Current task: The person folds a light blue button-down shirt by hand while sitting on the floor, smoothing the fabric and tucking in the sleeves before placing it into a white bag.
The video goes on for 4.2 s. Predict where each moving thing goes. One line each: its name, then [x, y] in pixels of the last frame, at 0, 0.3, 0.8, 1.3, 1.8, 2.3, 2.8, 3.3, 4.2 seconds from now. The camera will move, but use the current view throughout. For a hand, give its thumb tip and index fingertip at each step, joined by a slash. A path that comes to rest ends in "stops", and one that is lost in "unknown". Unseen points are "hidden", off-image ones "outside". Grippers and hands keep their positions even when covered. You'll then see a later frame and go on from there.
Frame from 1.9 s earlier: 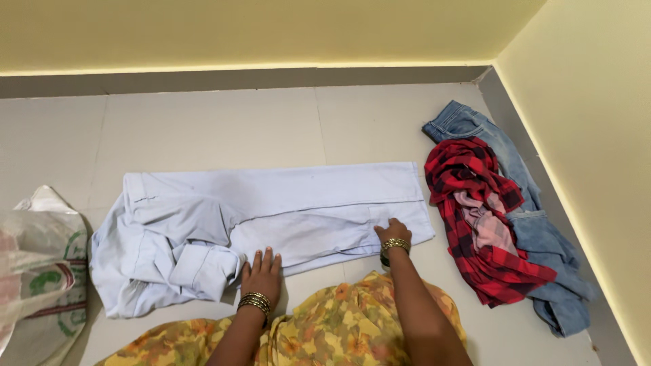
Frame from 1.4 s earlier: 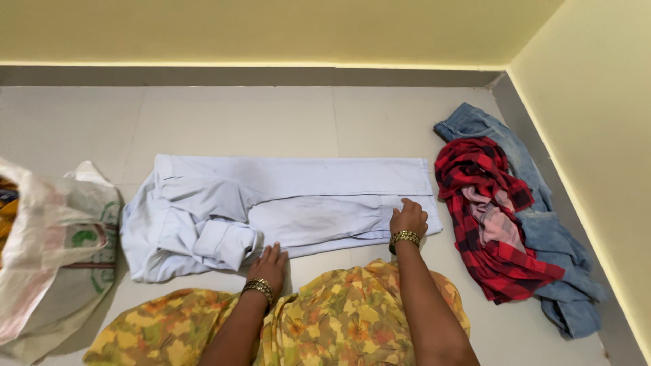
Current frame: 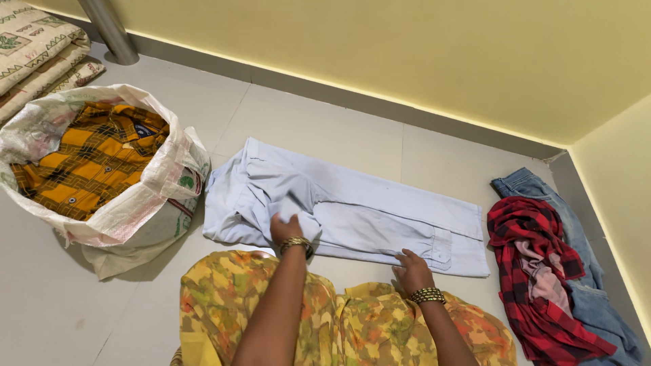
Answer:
light blue button-down shirt: [336, 211] [337, 209] [326, 210] [318, 205] [316, 206] [317, 211] [327, 219] stops
left hand: [296, 216]/[280, 215] [337, 207]/[343, 201] [370, 269]/[372, 253] [369, 280]/[369, 274] [295, 220]/[303, 220] [288, 213]/[292, 206] [276, 211]/[257, 201] [265, 200]/[266, 205] [266, 174]/[262, 171]
right hand: [397, 268]/[397, 256] [410, 252]/[411, 241] [365, 275]/[370, 251] [395, 291]/[391, 280] [390, 304]/[382, 290] [416, 269]/[415, 244] [485, 264]/[495, 263] [463, 235]/[462, 222] [427, 215]/[434, 207]

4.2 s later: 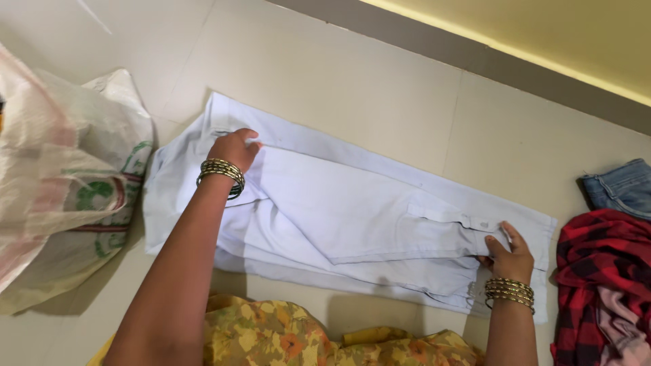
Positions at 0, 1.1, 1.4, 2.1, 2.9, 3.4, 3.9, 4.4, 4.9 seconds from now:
light blue button-down shirt: [341, 213] [333, 215] [335, 215] [325, 224] [319, 218] [322, 214] [335, 215] stops
left hand: [258, 144]/[251, 137] [238, 133]/[228, 140] [236, 140]/[231, 162] [221, 119]/[223, 122] [243, 131]/[247, 118] [251, 124]/[254, 123] [361, 238]/[360, 231] [366, 229]/[358, 228] [390, 207]/[379, 173]
right hand: [487, 237]/[500, 224] [482, 230]/[496, 216] [328, 257]/[333, 244] [320, 241]/[319, 234] [416, 223]/[417, 225] [491, 231]/[509, 225] [489, 232]/[494, 231] [497, 231]/[499, 226] [404, 200]/[422, 179]

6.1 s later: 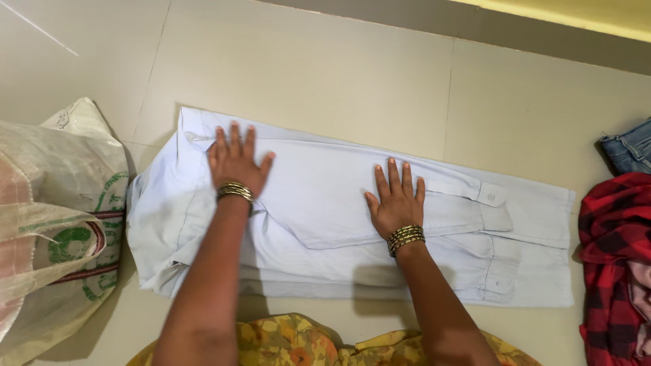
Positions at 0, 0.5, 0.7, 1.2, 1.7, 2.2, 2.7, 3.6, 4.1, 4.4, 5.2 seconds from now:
light blue button-down shirt: [341, 219] [341, 219] [341, 219] [341, 219] [341, 219] [341, 219] [341, 219] [341, 219] [341, 219] [341, 219] [362, 242]
left hand: [271, 153]/[250, 125] [348, 200]/[335, 169] [350, 222]/[337, 190] [346, 199]/[336, 168] [276, 150]/[255, 122] [265, 165]/[239, 140] [320, 275]/[312, 238] [341, 301]/[342, 265] [230, 291]/[233, 265] [232, 278]/[231, 256] [199, 250]/[203, 248]
right hand: [367, 193]/[378, 166] [340, 212]/[353, 184] [355, 222]/[364, 195] [386, 194]/[400, 174] [375, 174]/[391, 151] [445, 207]/[473, 186] [452, 286]/[468, 256] [442, 312]/[450, 290] [441, 345]/[442, 320] [327, 321]/[327, 295] [302, 257]/[304, 254]

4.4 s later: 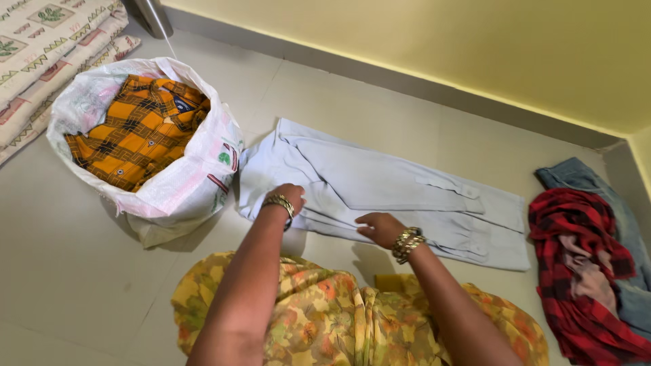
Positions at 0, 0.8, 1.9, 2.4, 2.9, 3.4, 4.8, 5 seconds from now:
left hand: [305, 201]/[303, 193] [275, 199]/[274, 201] [314, 184]/[301, 166] [295, 166]/[285, 147] [292, 142]/[288, 154] [274, 141]/[274, 136] [264, 144]/[258, 150] [269, 160]/[254, 159]
right hand: [361, 231]/[359, 222] [343, 204]/[344, 203] [333, 193]/[340, 176] [338, 193]/[348, 176] stops

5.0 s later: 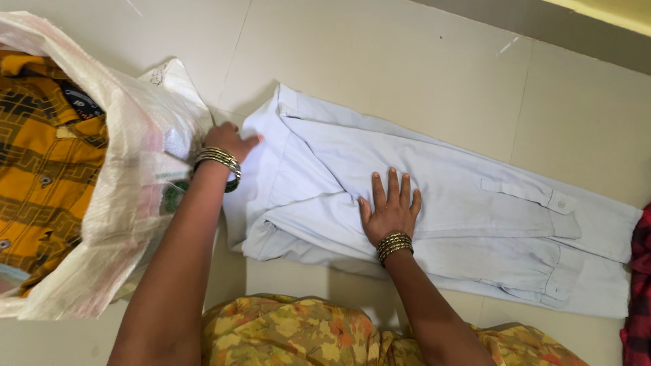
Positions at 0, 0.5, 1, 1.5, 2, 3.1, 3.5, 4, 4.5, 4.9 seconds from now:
light blue button-down shirt: [415, 208] [421, 203] [421, 203] [421, 203] [421, 203] [421, 203] [421, 203] [421, 203] [441, 214] [430, 201]
left hand: [258, 139]/[236, 137] [270, 153]/[264, 135] [322, 173]/[304, 140] [357, 145]/[343, 117] [343, 141]/[330, 112] [374, 153]/[356, 124] [366, 157]/[350, 129] [411, 249]/[409, 217] [402, 248]/[399, 217] [404, 247]/[400, 216]
right hand: [363, 199]/[377, 174] [362, 200]/[377, 173] [366, 199]/[378, 173] [372, 164]/[383, 138] [452, 168]/[478, 155] [507, 179]/[532, 162] [584, 213]/[616, 206] [543, 252]/[574, 236] [605, 240]/[625, 254] [585, 220]/[598, 232]

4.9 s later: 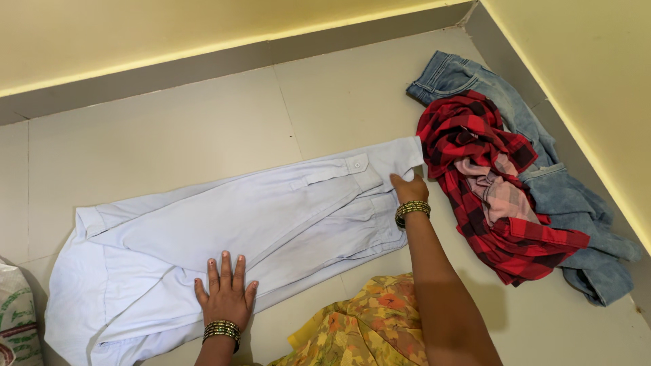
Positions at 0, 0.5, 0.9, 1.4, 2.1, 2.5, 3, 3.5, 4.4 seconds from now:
light blue button-down shirt: [236, 236] [232, 246] [228, 247] [190, 257] [193, 253] [207, 258] [204, 267] [209, 267] [211, 267]
left hand: [255, 283]/[240, 257] [250, 282]/[236, 255] [253, 267]/[246, 254] [220, 245]/[243, 239] [241, 257]/[221, 249] [253, 284]/[224, 258] [245, 254]/[235, 239] [245, 246]/[240, 243] [257, 268]/[253, 254]
right hand: [391, 174]/[411, 176] [376, 186]/[402, 176] [384, 181]/[407, 173] [262, 218]/[263, 214] [337, 246]/[352, 231] [346, 269]/[357, 235] [333, 228]/[332, 223] [314, 247]/[308, 228] [318, 258]/[304, 252]

